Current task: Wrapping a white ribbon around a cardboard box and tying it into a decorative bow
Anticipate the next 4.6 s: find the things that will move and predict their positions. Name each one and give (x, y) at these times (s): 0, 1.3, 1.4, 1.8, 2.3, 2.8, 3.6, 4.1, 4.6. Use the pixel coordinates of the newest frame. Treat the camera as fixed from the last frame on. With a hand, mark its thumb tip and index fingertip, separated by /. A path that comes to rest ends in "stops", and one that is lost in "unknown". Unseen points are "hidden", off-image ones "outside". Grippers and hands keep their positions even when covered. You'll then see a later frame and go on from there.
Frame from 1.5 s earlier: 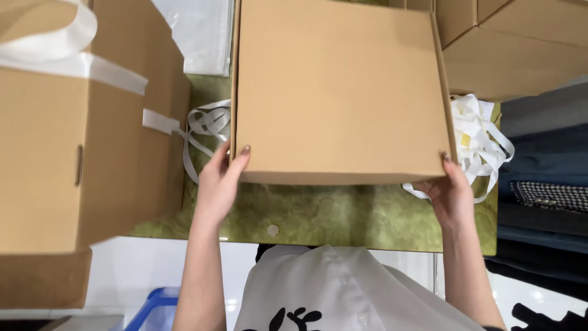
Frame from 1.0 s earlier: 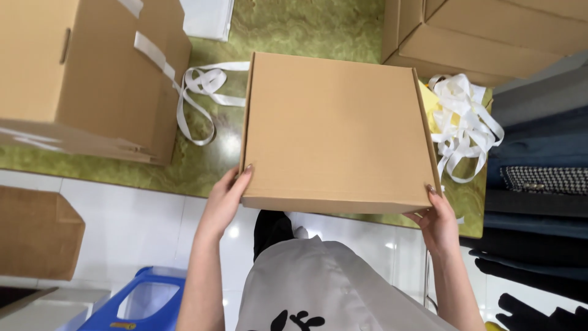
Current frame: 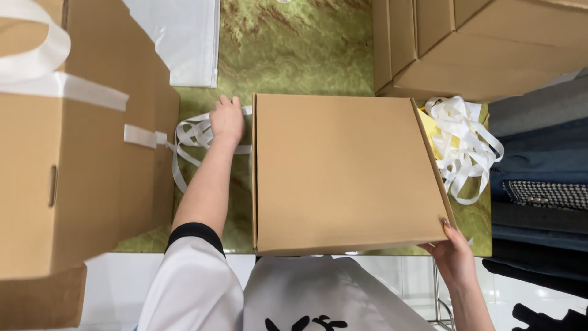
flat brown cardboard box: (345, 172) (302, 151) (298, 147) (294, 136) (295, 138) (293, 139) (307, 141) stops
long white ribbon: (198, 131) (202, 132) (202, 132) (202, 132) (202, 132) (410, 149) (470, 145) (449, 160) (395, 147)
left hand: (230, 112)/(234, 108) (234, 136)/(227, 145) (233, 137)/(224, 144) (241, 136)/(222, 132) (249, 137)/(224, 127) (246, 142)/(225, 129) (318, 129)/(310, 111) (361, 141)/(351, 112) (352, 145)/(341, 119)
right hand: (445, 227)/(433, 213) (405, 198)/(401, 185) (400, 191)/(397, 179) (391, 182)/(388, 171) (396, 161)/(408, 149) (407, 160)/(413, 162) (463, 152)/(468, 146) (446, 163)/(448, 155) (387, 153)/(391, 152)

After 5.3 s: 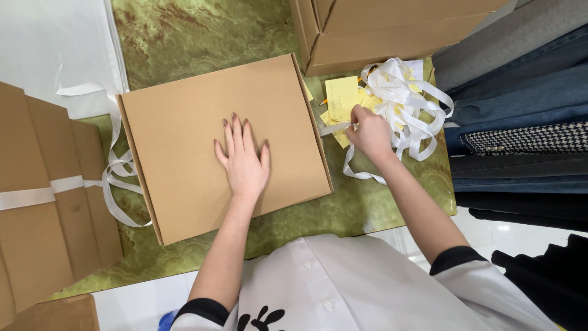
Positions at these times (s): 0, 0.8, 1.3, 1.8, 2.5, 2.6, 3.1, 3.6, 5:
long white ribbon: (338, 128) (359, 112) (285, 90) (189, 99) (144, 155) (144, 155) (139, 157) (141, 117) (169, 60)
left hand: (266, 144)/(247, 122) (356, 116)/(350, 113) (265, 81)/(274, 89) (84, 117)/(97, 143) outside outside outside unknown
right hand: (354, 129)/(356, 124) (376, 108)/(369, 107) (334, 111)/(341, 100) (277, 140)/(277, 123) (308, 122)/(314, 130) (310, 121)/(314, 130) (322, 119)/(322, 129) stops

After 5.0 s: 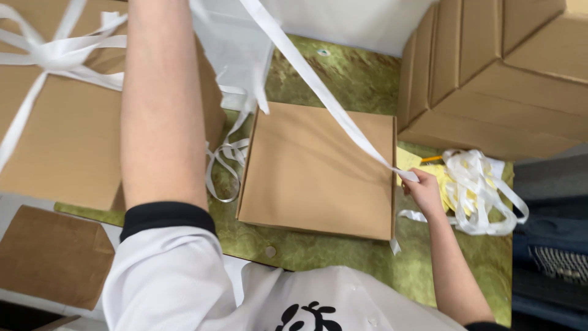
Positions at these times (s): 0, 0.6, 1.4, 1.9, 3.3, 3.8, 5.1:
long white ribbon: (317, 87) (330, 159) (315, 172) (309, 168) (306, 165) (304, 166) (319, 172)
left hand: (216, 47)/(199, 27) (367, 198)/(370, 179) (358, 188)/(353, 198) (349, 179)/(345, 189) (344, 170)/(339, 184) (343, 170)/(339, 184) (320, 176)/(323, 178)
right hand: (400, 176)/(401, 183) (387, 201)/(386, 193) (393, 174)/(413, 180) (440, 179)/(454, 184) (388, 159)/(393, 160) (391, 153)/(392, 156) (400, 195)/(401, 182)

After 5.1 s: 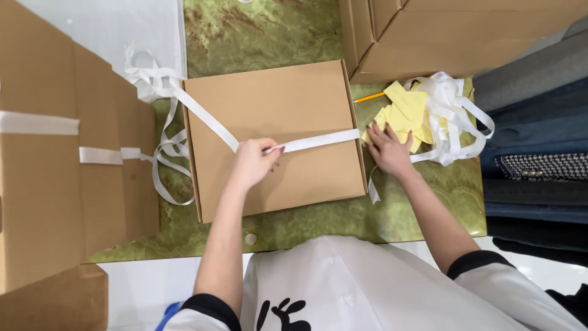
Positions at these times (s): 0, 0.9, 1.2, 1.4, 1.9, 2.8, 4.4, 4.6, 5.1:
long white ribbon: (276, 149) (256, 154) (258, 124) (254, 108) (256, 148) (244, 86) (293, 80) (283, 95) (251, 130)
bunch of yellow paper notes: (402, 118) (357, 152) stops
left hand: (278, 153)/(282, 154) (241, 175)/(238, 181) (210, 162)/(217, 168) (184, 157)/(189, 169) (242, 139)/(250, 155) (247, 133)/(255, 148) (183, 202)/(166, 199) (179, 194)/(166, 186) (212, 134)/(205, 123)
right hand: (369, 145)/(367, 130) (292, 135)/(293, 140) (333, 87)/(337, 97) (359, 65)/(365, 79) (299, 123)/(301, 66) (300, 122)/(291, 92) outside (294, 56)/(287, 53) (252, 122)/(264, 124)

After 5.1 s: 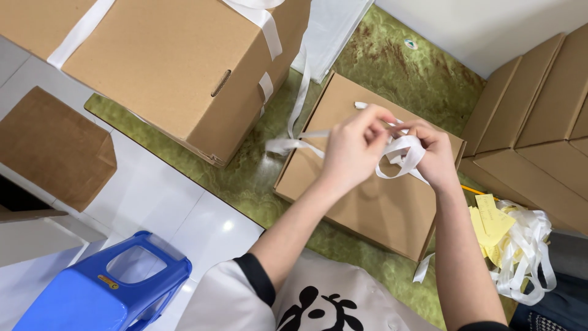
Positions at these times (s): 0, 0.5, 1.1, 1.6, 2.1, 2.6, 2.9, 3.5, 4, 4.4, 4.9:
long white ribbon: (401, 150) (346, 162) (352, 157) (420, 157) (434, 151) (418, 150) (409, 166) (437, 178) (463, 169) (430, 149) (414, 136)
left hand: (380, 133)/(391, 122) (432, 141)/(427, 126) (456, 165)/(477, 146) (346, 169)/(352, 156) (361, 132)/(360, 146) outside (539, 252)/(559, 235) (368, 173)/(385, 153) (400, 184)/(393, 189) (412, 183)/(412, 194) (398, 164)/(401, 172)
right hand: (393, 143)/(401, 151) (375, 159)/(382, 154) (416, 149)/(415, 163) (454, 142)/(448, 167) (471, 140)/(461, 163) (426, 170)/(432, 149) (384, 168)/(394, 139) (475, 155)/(452, 171) (565, 119)/(542, 145) (520, 47)/(533, 47) (436, 149)/(439, 138)

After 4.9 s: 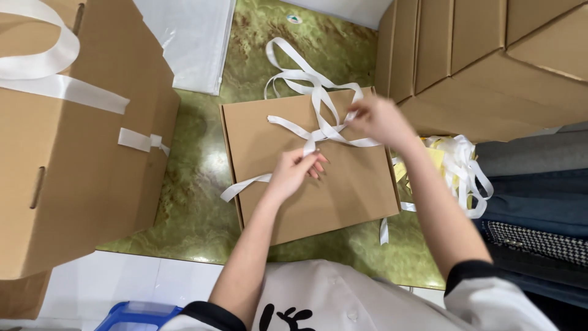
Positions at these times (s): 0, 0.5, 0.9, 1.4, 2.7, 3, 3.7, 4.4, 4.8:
long white ribbon: (322, 120) (320, 109) (325, 99) (324, 106) (329, 95) (318, 98) (312, 115) (312, 153) (289, 150)
left hand: (317, 153)/(324, 160) (325, 118)/(332, 123) (346, 111)/(357, 118) (365, 126)/(367, 135) outside/(296, 3) (288, 39)/(279, 52) (284, 142)/(285, 145) (227, 153)/(225, 156) (199, 169)/(200, 178)
right hand: (346, 125)/(346, 112) (329, 143)/(334, 145) (301, 150)/(305, 148) (292, 180)/(288, 149) (385, 147)/(368, 173) (387, 142)/(371, 164) (387, 137)/(370, 151) (387, 115)/(373, 122) (390, 57)/(373, 73)

